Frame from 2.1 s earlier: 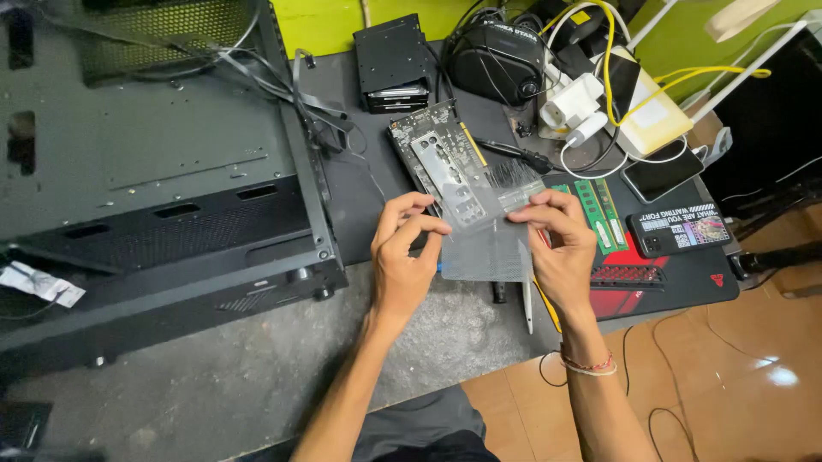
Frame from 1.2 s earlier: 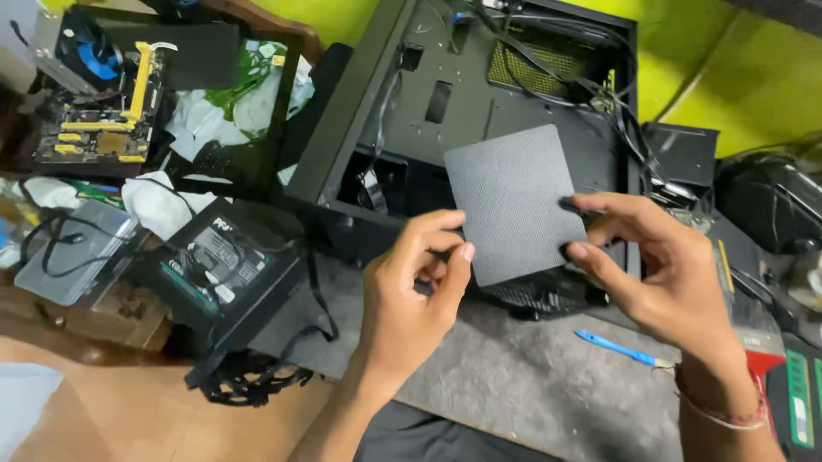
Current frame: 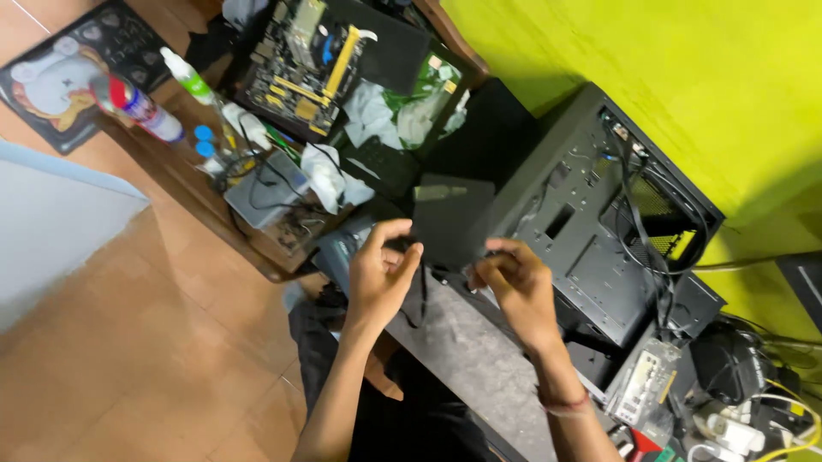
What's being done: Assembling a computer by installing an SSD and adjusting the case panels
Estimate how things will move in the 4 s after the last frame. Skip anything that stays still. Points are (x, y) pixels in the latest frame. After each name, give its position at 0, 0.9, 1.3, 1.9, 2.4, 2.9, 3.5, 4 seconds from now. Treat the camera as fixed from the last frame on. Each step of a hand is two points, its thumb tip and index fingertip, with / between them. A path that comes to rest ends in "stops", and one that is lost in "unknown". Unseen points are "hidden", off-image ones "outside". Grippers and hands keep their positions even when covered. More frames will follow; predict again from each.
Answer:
square black mesh dust filter: (452, 219) (386, 130) stops
black PF450 power supply with cables: (349, 250) (349, 250) (349, 250) (377, 265) (372, 264) (370, 259) (326, 228) (324, 207)
left hand: (414, 248)/(407, 223) (343, 171)/(343, 174) (437, 253)/(443, 251) (370, 274)/(364, 223) (344, 269)/(334, 230) (331, 270)/(313, 249) (279, 232)/(263, 222) (246, 218)/(260, 179)
right hand: (480, 268)/(484, 244) (392, 156)/(384, 164) (502, 287)/(521, 272) (409, 313)/(413, 299) (381, 262)/(388, 285) (369, 257)/(393, 276) (312, 215)/(333, 227) (315, 201)/(326, 208)

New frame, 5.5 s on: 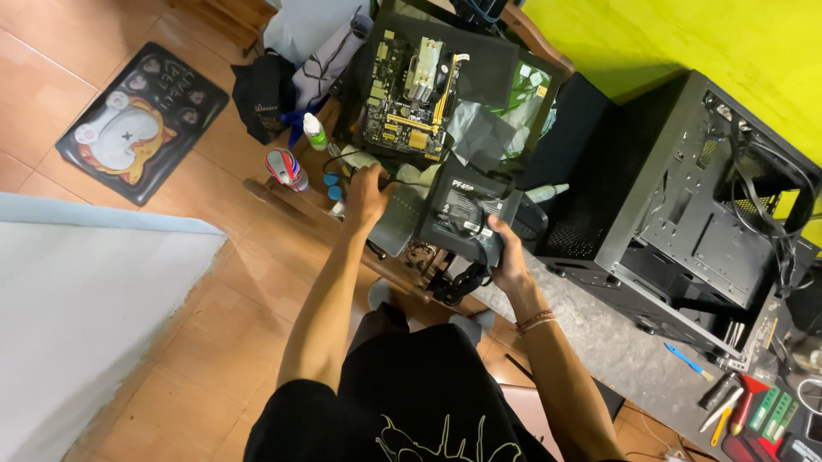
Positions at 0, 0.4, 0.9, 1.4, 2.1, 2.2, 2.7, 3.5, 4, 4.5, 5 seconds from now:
black PF450 power supply with cables: (467, 213) (427, 219) (410, 198) (406, 200) (408, 192) stops
small clear spray bottle: (545, 193) (545, 193) (545, 193) (545, 193) (545, 193) (545, 193) (549, 187) (517, 225) (473, 196) (351, 185) (333, 167)
thin black looped cable: (360, 164) (342, 165) (333, 161) (333, 161) (333, 161) (333, 161) (333, 161) (333, 161) (333, 161) hidden hidden
left hand: (398, 185)/(386, 178) (376, 197)/(373, 185) (390, 191)/(373, 182) (387, 200)/(366, 181) (544, 219)/(532, 223) (600, 240)/(592, 241) (591, 218)/(592, 206) (540, 240)/(532, 218) (483, 221)/(471, 194) (366, 197)/(347, 182) (338, 185)/(326, 174)
right hand: (490, 210)/(474, 222) (445, 215)/(441, 222) (421, 188)/(420, 200) (442, 189)/(443, 202) (562, 221)/(547, 228) (620, 250)/(625, 238) (715, 305)/(709, 290) (563, 247)/(557, 238) (486, 223)/(491, 211) (447, 219)/(444, 212) (435, 230)/(430, 218)

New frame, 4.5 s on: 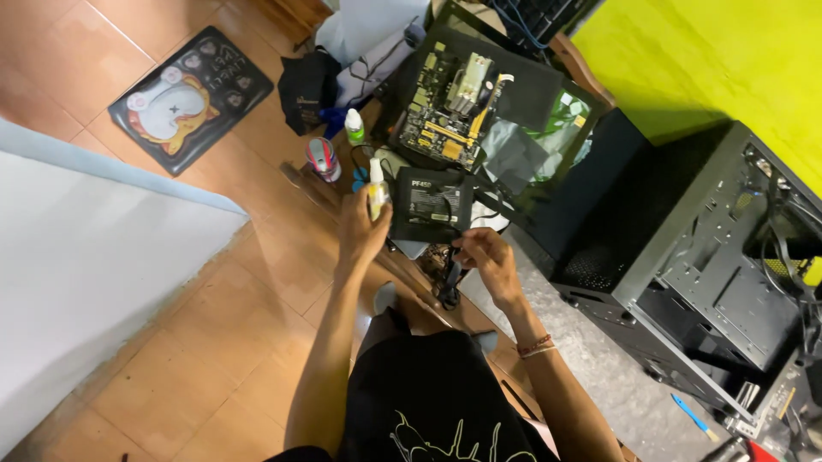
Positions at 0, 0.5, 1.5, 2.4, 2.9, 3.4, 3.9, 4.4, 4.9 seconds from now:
small clear spray bottle: (376, 193) (362, 172) (345, 183) stops
black case cable with connectors: hidden hidden hidden hidden (744, 268) (727, 255) (736, 256) (794, 191) (706, 209)
left hand: (390, 207)/(374, 189) (364, 191)/(354, 179) (375, 203)/(370, 204) (579, 279)/(572, 280) (699, 312)/(713, 297) (704, 285)/(715, 280) (748, 288)/(747, 284) outside (766, 300)/(771, 298)
right hand: (465, 241)/(463, 233) (451, 249)/(449, 236) (456, 234)/(443, 251) (583, 293)/(587, 277) (783, 416)/(765, 408) (763, 360)/(759, 354) (712, 333)/(710, 329) (722, 328)/(709, 335) (797, 366)/outside

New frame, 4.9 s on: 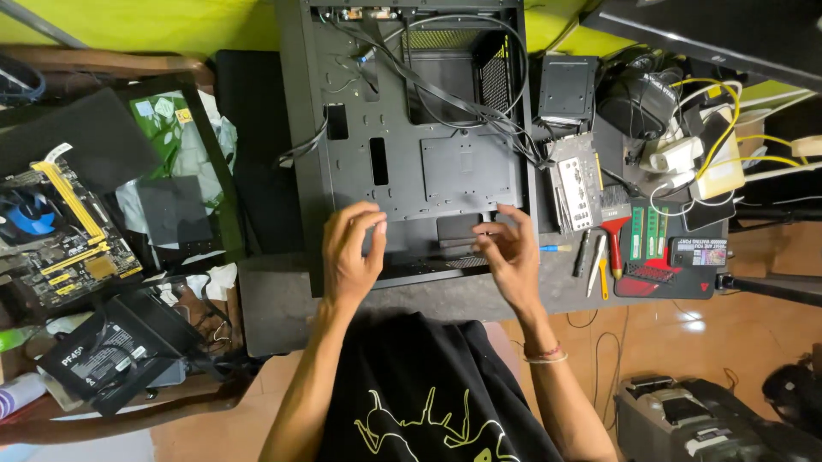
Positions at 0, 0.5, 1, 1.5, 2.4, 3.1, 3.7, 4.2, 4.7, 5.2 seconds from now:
open black computer case: (411, 151) (411, 151) (411, 151) (411, 151) (411, 170) (411, 204) (400, 207) (399, 196) (398, 197) (410, 220)
left hand: (384, 224)/(385, 218) (390, 218)/(393, 216) (386, 221)/(385, 216) (316, 112)/(281, 84) (310, 113)/(270, 78) (302, 178)/(250, 137) (306, 205)/(260, 186) (316, 233)/(274, 238) (326, 251)/(281, 257) (370, 310)/(340, 299)
right hand: (479, 239)/(497, 208) (517, 242)/(528, 223) (484, 229)/(500, 206) (540, 114)/(539, 105) (538, 79)/(526, 87) (555, 102)/(540, 108) (489, 79)/(492, 87) (434, 66)/(436, 67) (410, 46)/(418, 48) (445, 258)/(451, 265)

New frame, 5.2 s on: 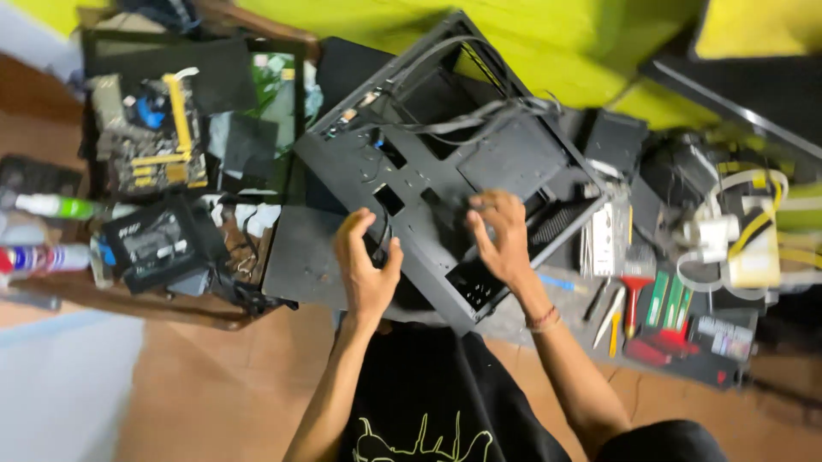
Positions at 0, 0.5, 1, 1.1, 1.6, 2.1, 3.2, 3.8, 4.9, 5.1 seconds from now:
open black computer case: (450, 173) (465, 181) (473, 197) (473, 198) (481, 200) (491, 212) (481, 207) (480, 206) (467, 195) (469, 193)
left hand: (392, 239)/(372, 215) (498, 331)/(491, 311) (513, 329)/(489, 311) (515, 328)/(487, 311) (530, 330)/(501, 312) (518, 317)/(490, 299) (521, 324)/(493, 309) stops
right hand: (471, 213)/(473, 225) (499, 336)/(491, 333) (470, 329)/(464, 318) (472, 328)/(463, 319) (471, 325)/(457, 327) (473, 333)/(464, 333) (462, 324)/(457, 335) (461, 340)/(469, 326) (442, 318)/(454, 325) (441, 318)/(454, 324)

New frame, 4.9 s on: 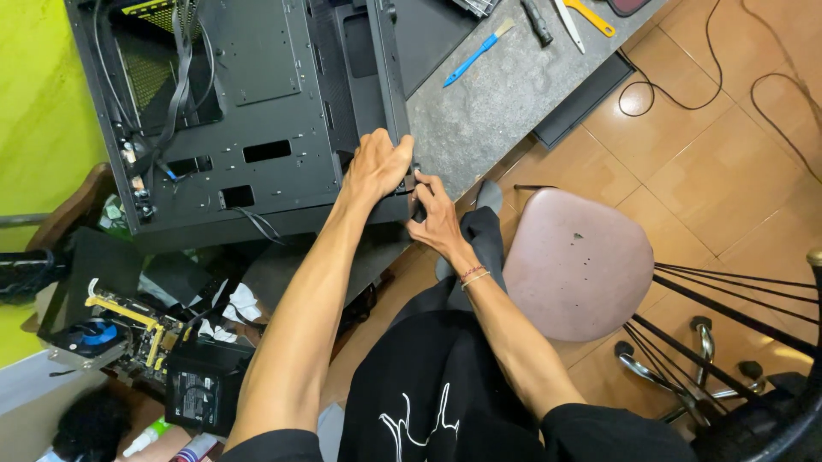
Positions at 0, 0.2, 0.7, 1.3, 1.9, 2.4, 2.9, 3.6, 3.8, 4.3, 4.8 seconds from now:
open black computer case: (250, 109) (250, 106) (237, 109) (261, 137) (360, 153) (357, 146) (360, 164) (359, 169) (356, 170) (358, 164) (357, 173)
left hand: (411, 143)/(395, 158) (410, 142)/(394, 157) (404, 144)/(393, 162) (381, 147)/(367, 149) (440, 204)/(431, 183) (433, 193)/(430, 195) (435, 194)/(437, 199) (432, 191)/(432, 194) (430, 196)/(431, 200) (434, 184)/(430, 194) (434, 186)/(428, 197)
right hand: (405, 211)/(418, 204) (404, 213)/(418, 204) (412, 220)/(415, 202) (446, 189)/(439, 169) (426, 181)/(427, 165) (449, 187)/(419, 162) (420, 183)/(426, 168) (408, 174)/(416, 159) stops

